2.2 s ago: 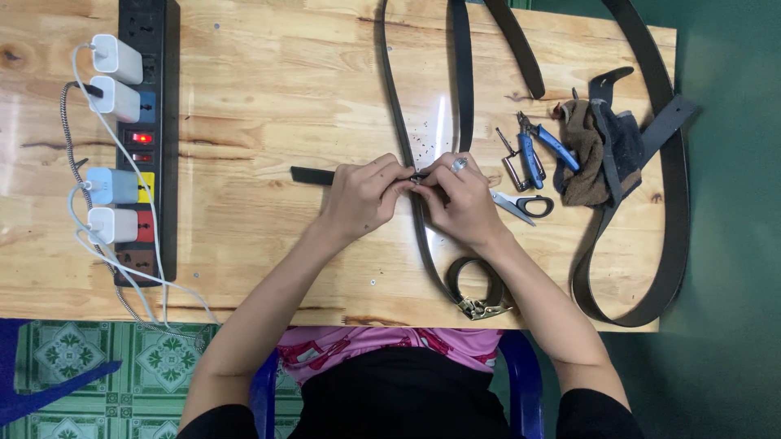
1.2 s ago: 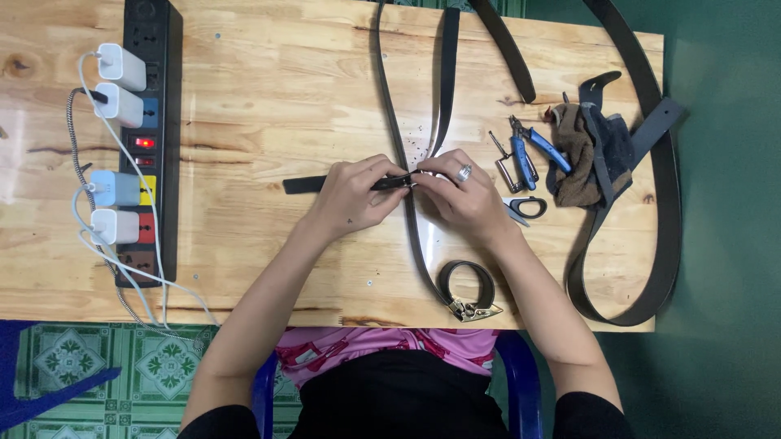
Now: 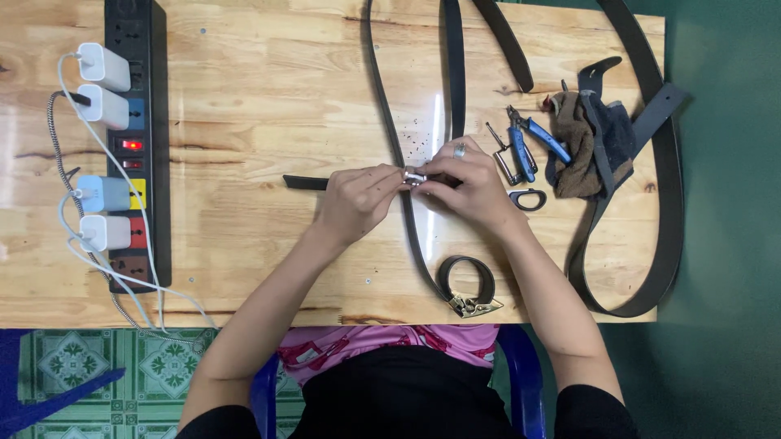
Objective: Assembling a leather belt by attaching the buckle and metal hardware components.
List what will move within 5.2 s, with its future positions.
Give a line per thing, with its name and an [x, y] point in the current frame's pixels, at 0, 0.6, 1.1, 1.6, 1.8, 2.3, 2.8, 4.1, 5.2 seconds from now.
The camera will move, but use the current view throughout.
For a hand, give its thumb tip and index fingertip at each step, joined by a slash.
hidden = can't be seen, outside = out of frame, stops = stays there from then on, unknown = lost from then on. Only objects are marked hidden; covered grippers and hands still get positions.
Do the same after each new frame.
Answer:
narrow black leather strap: [458, 124] [464, 126] [468, 128] [469, 131] [465, 132] [478, 138] [481, 148] [486, 139] [485, 140]
small silver buckle: [414, 178] [423, 188] [421, 189] [419, 192] [417, 189] [418, 201] [418, 206] [415, 195] [419, 197]
left hand: [406, 181]/[405, 182] [399, 186]/[410, 171] [408, 184]/[412, 170] [403, 184]/[412, 173] [402, 181]/[409, 174] [399, 185]/[403, 181] [395, 203]/[398, 201] [401, 181]/[406, 165] [403, 183]/[406, 162]
right hand: [413, 187]/[420, 173] [414, 181]/[413, 165] [421, 177]/[415, 174] [425, 176]/[411, 168] [425, 171]/[410, 168] [424, 181]/[410, 175] [426, 194]/[416, 183] [427, 178]/[414, 173] [424, 178]/[414, 171]

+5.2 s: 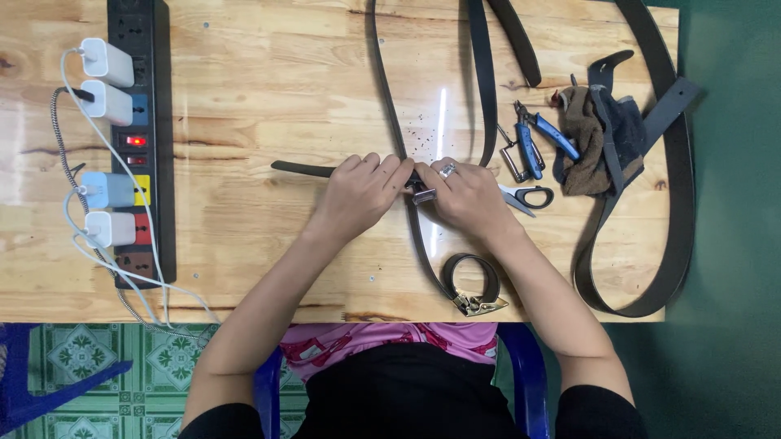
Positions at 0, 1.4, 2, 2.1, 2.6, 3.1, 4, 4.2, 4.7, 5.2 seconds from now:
narrow black leather strap: [491, 137] [501, 132] [492, 116] [486, 117] [450, 122] [433, 126] [434, 136] [437, 146] [482, 191] [450, 196]
small silver buckle: [423, 194] [424, 194] [405, 166] [403, 162] [413, 177] [411, 181] [428, 202] [429, 206] [465, 265] [465, 260]
left hand: [407, 180]/[410, 159] [411, 179]/[422, 163] [396, 167]/[403, 166] [396, 165]/[400, 165] [403, 179]/[410, 168] [401, 177]/[404, 179] [406, 204]/[409, 202] [418, 208]/[415, 199] [453, 260]/[445, 268] [456, 259]/[444, 268]
right hand: [428, 175]/[418, 168] [437, 172]/[418, 155] [419, 169]/[422, 152] [412, 174]/[413, 153] [416, 175]/[410, 168] [417, 183]/[425, 189] [422, 211]/[432, 201] [432, 215]/[442, 213] [451, 267]/[481, 274] [457, 257]/[486, 272]

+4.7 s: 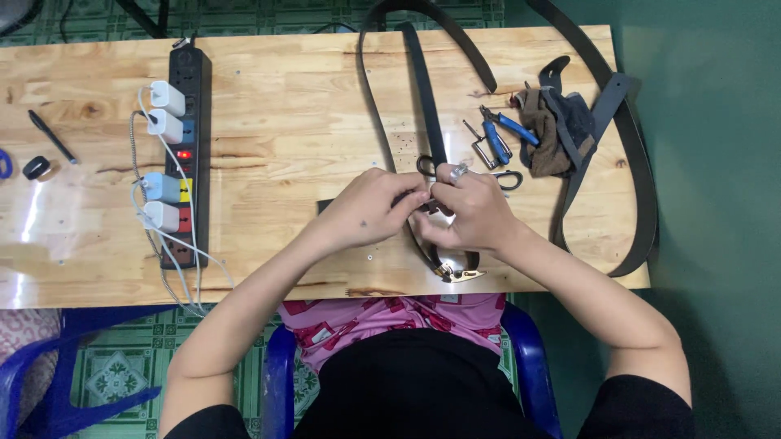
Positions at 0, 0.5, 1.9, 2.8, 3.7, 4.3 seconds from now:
narrow black leather strap: [436, 141] [410, 144] [396, 160] [470, 115] [434, 110] [435, 105]
small silver buckle: [431, 204] [429, 195] [432, 214] [420, 141] [422, 151] [419, 156]
left hand: [418, 195]/[416, 207] [418, 189]/[413, 203] [430, 210]/[420, 233] [411, 136]/[416, 152] [406, 139]/[414, 136] [414, 150]/[414, 152]
right hand: [421, 207]/[447, 214] [423, 195]/[449, 208] [426, 188]/[418, 206] [430, 148]/[436, 149] [432, 137]/[428, 130] [426, 155]/[420, 138]

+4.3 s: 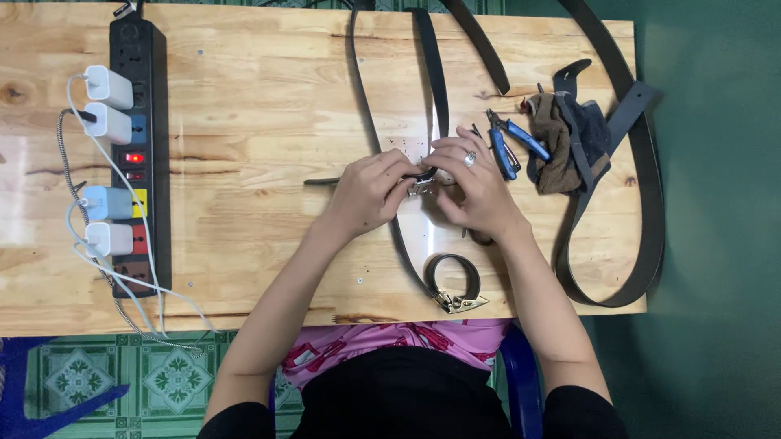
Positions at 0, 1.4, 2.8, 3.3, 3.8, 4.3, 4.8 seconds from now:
narrow black leather strap: [443, 124] [448, 108] [442, 118] [441, 127] [446, 114] [450, 126] [449, 127]
small silver buckle: [422, 184] [392, 137] [390, 145] [393, 141] [392, 146] [385, 154] [390, 152]
left hand: [416, 178]/[415, 177] [377, 156]/[370, 150] [378, 161]/[374, 160] [381, 162]/[379, 159] [378, 158]/[369, 158] [380, 162]/[373, 166] [383, 161]/[370, 170]
right hand: [429, 182]/[424, 163] [387, 155]/[399, 150] [387, 153]/[392, 153] [391, 154]/[395, 158] [386, 159]/[396, 134] [392, 159]/[378, 142] [401, 154]/[392, 145]

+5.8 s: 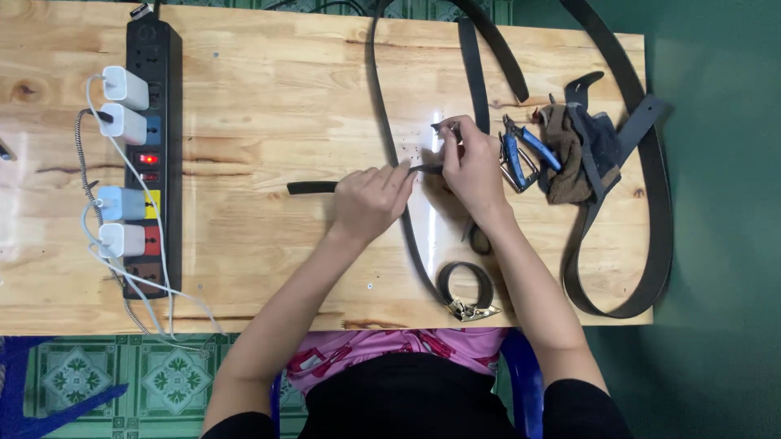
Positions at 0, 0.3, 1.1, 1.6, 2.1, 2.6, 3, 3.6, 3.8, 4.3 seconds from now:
small silver buckle: [447, 129] [438, 134] [437, 132] [444, 134] [472, 135] [462, 161] [462, 172] [456, 177] stops
left hand: [412, 178]/[404, 174] [400, 187]/[405, 183] [436, 241]/[438, 226] [436, 260]/[432, 265] [445, 179]/[445, 169] [448, 178]/[437, 166] [458, 182]/[447, 172] [451, 181]/[440, 172] stops
right hand: [447, 135]/[442, 136] [442, 133]/[433, 132] [439, 132]/[433, 124] [446, 131]/[440, 126] [463, 130]/[464, 124] [457, 163]/[468, 161] [448, 172]/[466, 178] [444, 180]/[460, 181] stops

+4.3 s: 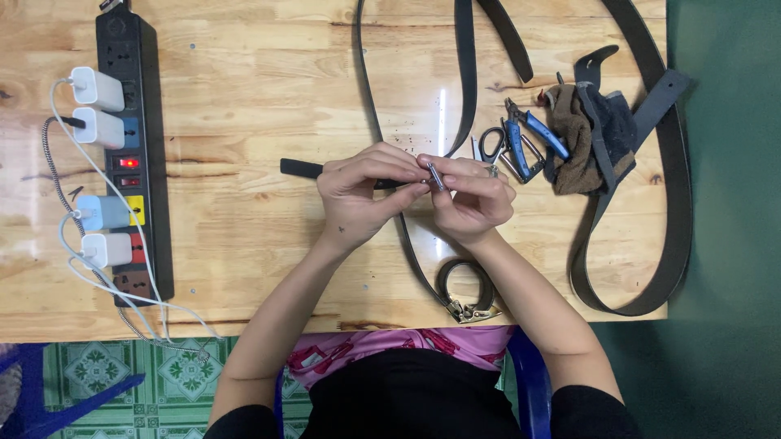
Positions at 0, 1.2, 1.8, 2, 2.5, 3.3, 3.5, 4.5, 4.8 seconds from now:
small silver buckle: [436, 176] [425, 145] [418, 149] [418, 147] [413, 151] [412, 154] [412, 155] [419, 149] [418, 148]
left hand: [432, 184]/[419, 178] [407, 155]/[405, 138] [411, 157]/[409, 144] [413, 159]/[410, 147] [412, 162]/[407, 151] [413, 163]/[405, 152] [412, 163]/[405, 152] [405, 154]/[407, 145] [401, 155]/[404, 146]
right hand: [426, 179]/[445, 187] [426, 150]/[431, 143] [422, 152]/[424, 147] [424, 152]/[424, 145] [416, 157]/[418, 149] [413, 160]/[418, 159] [412, 159]/[416, 160] [423, 154]/[426, 149] [424, 153]/[426, 147]

